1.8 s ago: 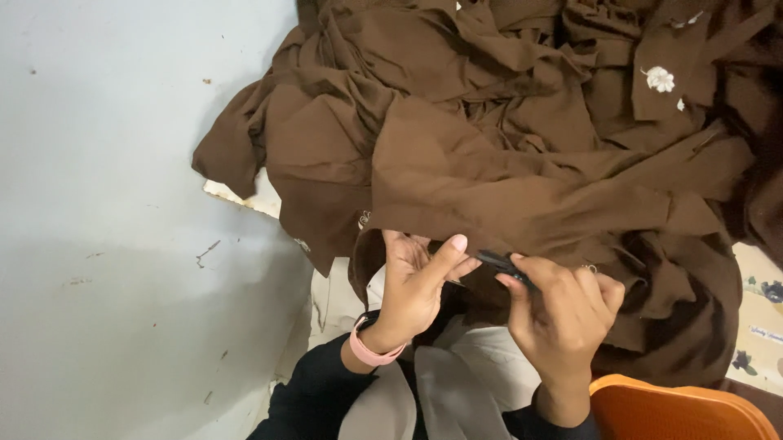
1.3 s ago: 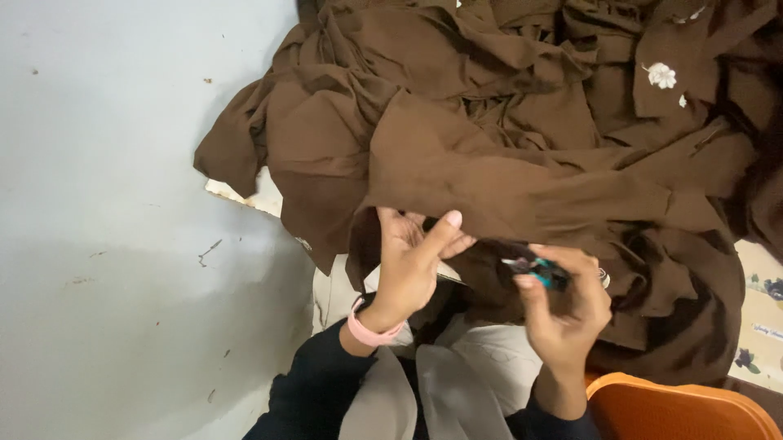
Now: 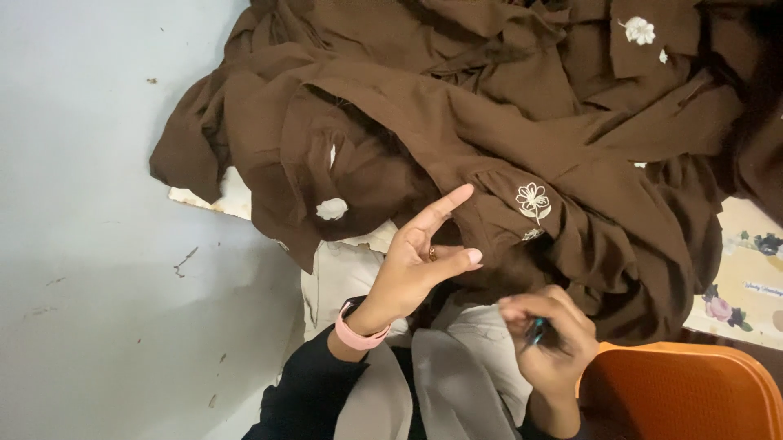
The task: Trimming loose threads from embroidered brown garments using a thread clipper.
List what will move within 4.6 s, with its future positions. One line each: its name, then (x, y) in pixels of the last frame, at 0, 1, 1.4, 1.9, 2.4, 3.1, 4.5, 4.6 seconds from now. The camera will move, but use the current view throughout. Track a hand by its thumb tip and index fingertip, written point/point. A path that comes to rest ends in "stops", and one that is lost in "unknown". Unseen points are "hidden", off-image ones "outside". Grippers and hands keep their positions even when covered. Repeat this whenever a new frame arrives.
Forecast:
teal and black thread clipper: (536, 331) (528, 285) (506, 282) (546, 300) (535, 295) (524, 290) (469, 278) (464, 277)
brown embroidered garment: (471, 177) (471, 179) (470, 180) (468, 180) (468, 181) (470, 182) (460, 190) (460, 190)
left hand: (476, 255)/(469, 191) (468, 250)/(464, 194) (472, 254)/(465, 198) (475, 260)/(464, 200) (480, 265)/(461, 200) (481, 267)/(465, 197) (437, 263)/(442, 269) (439, 266)/(444, 269)
right hand: (504, 306)/(513, 299) (512, 278)/(522, 271) (502, 281)/(514, 276) (509, 286)/(536, 271) (513, 289)/(534, 275) (503, 282)/(516, 276) (478, 291)/(485, 277) (474, 289)/(481, 274)

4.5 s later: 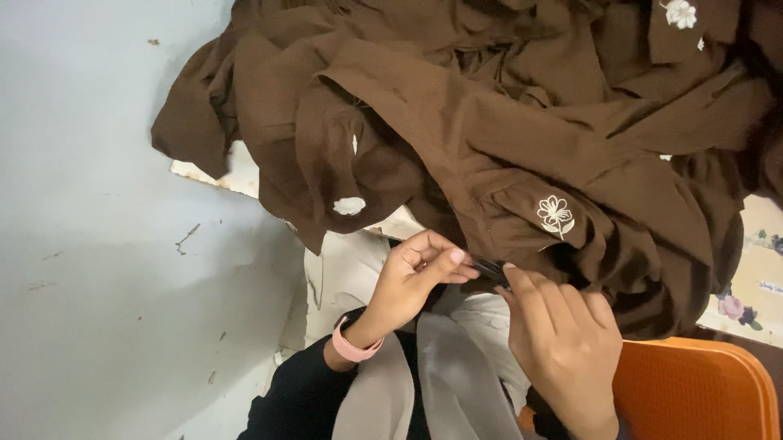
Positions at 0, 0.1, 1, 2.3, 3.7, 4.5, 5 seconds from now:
teal and black thread clipper: (493, 271) (488, 270) (540, 311) (578, 307) (592, 314) (577, 305) (611, 284)
brown embroidered garment: (487, 177) (486, 177) (499, 182) stops
left hand: (458, 253)/(462, 260) (460, 257)/(464, 260) (500, 268)/(498, 235) (510, 258)/(517, 252) (500, 261)/(505, 224) (520, 276)/(531, 244) (534, 292)/(484, 274)
right hand: (503, 285)/(511, 270) (499, 282)/(506, 267) (528, 273)/(519, 267) (529, 286)/(554, 260) (559, 304)/(587, 289) (546, 295)/(551, 280) (575, 260)/(577, 268)

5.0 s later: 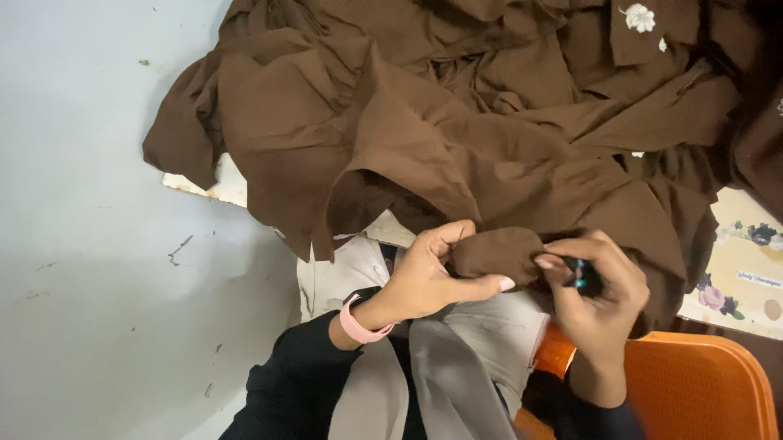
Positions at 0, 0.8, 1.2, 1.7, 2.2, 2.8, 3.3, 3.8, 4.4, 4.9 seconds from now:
teal and black thread clipper: (579, 274) (608, 355) (556, 286) (534, 284) (544, 287) (537, 290) (613, 318) (632, 269) (547, 352) (540, 292)
left hand: (506, 284)/(458, 269) (504, 276)/(468, 266) (506, 274)/(476, 264) (503, 272)/(471, 263) (498, 279)/(464, 276) (493, 285)/(479, 287) (500, 303)/(491, 264) (483, 295)/(460, 250) (503, 281)/(455, 241) (502, 284)/(459, 237)
right hand: (545, 253)/(548, 260) (569, 323)/(563, 327) (548, 286)/(571, 283) (542, 287)/(551, 279) (538, 284)/(554, 276) (528, 283)/(550, 284) (565, 299)/(573, 302) (599, 236)/(608, 247) (535, 310)/(513, 315) (550, 295)/(562, 281)

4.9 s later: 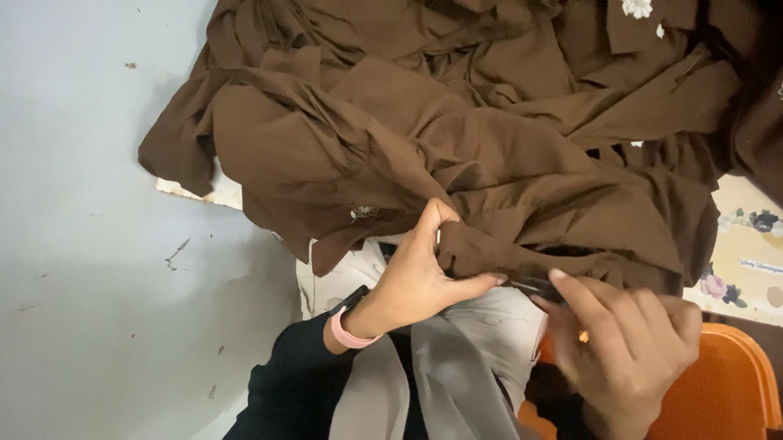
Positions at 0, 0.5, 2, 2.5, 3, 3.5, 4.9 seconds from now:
teal and black thread clipper: (538, 288) (515, 281) (624, 296) (578, 301) (556, 311) (535, 283) (565, 276)
left hand: (500, 281)/(455, 234) (494, 284)/(457, 243) (481, 279)/(484, 264) (498, 275)/(454, 260) (495, 282)/(472, 255) (491, 277)/(459, 267) (469, 276)/(426, 267)
right hand: (548, 291)/(560, 276) (528, 276)/(531, 270) (609, 253)/(605, 257) (530, 273)/(557, 252) (521, 300)/(536, 288) (521, 287)/(535, 271) (541, 259)/(561, 252)

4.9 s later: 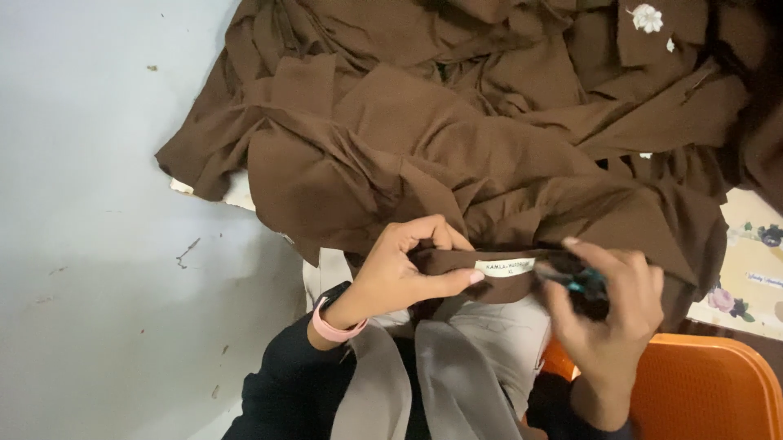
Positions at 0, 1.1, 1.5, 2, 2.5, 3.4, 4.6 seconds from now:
teal and black thread clipper: (573, 280) (515, 285) (514, 283) (541, 336) (531, 320) (525, 344) (579, 292)
left hand: (478, 278)/(435, 267) (474, 281)/(442, 273) (473, 285)/(439, 274) (377, 277)/(394, 286) (409, 219)/(423, 215) (489, 276)/(438, 297) (392, 206)/(373, 199)
right hand: (549, 263)/(569, 257) (500, 277)/(523, 279) (503, 274)/(513, 282) (597, 299)/(562, 295) (571, 289)/(556, 292) (498, 309)/(498, 299) (537, 276)/(537, 272)

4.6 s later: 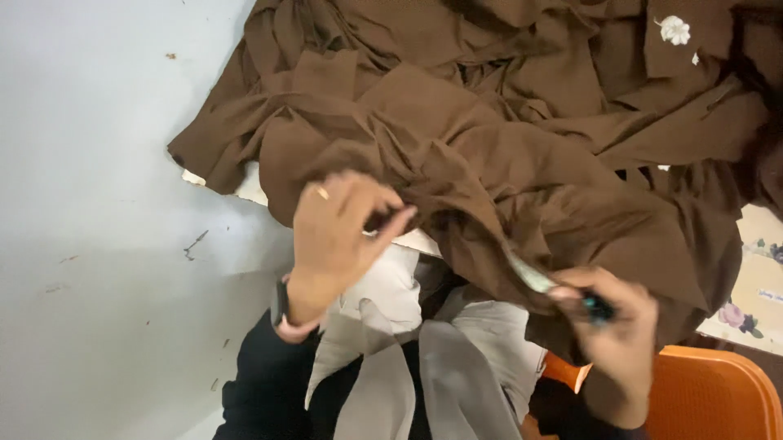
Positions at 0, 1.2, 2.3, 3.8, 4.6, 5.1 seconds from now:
teal and black thread clipper: (596, 307) (536, 282) (558, 270) (541, 285) (534, 286) (544, 349)
brown embroidered garment: (495, 202) (505, 199) (510, 206) stops
left hand: (413, 212)/(393, 204) (487, 257)/(485, 258) (479, 249)/(473, 264) (501, 273)/(503, 273) (499, 269)/(507, 249) (501, 266)/(494, 276)
right hand: (553, 289)/(554, 284) (519, 239)/(525, 231) (541, 257)/(553, 260) (515, 278)/(567, 285) (516, 281)/(552, 284) (529, 311)/(514, 309)

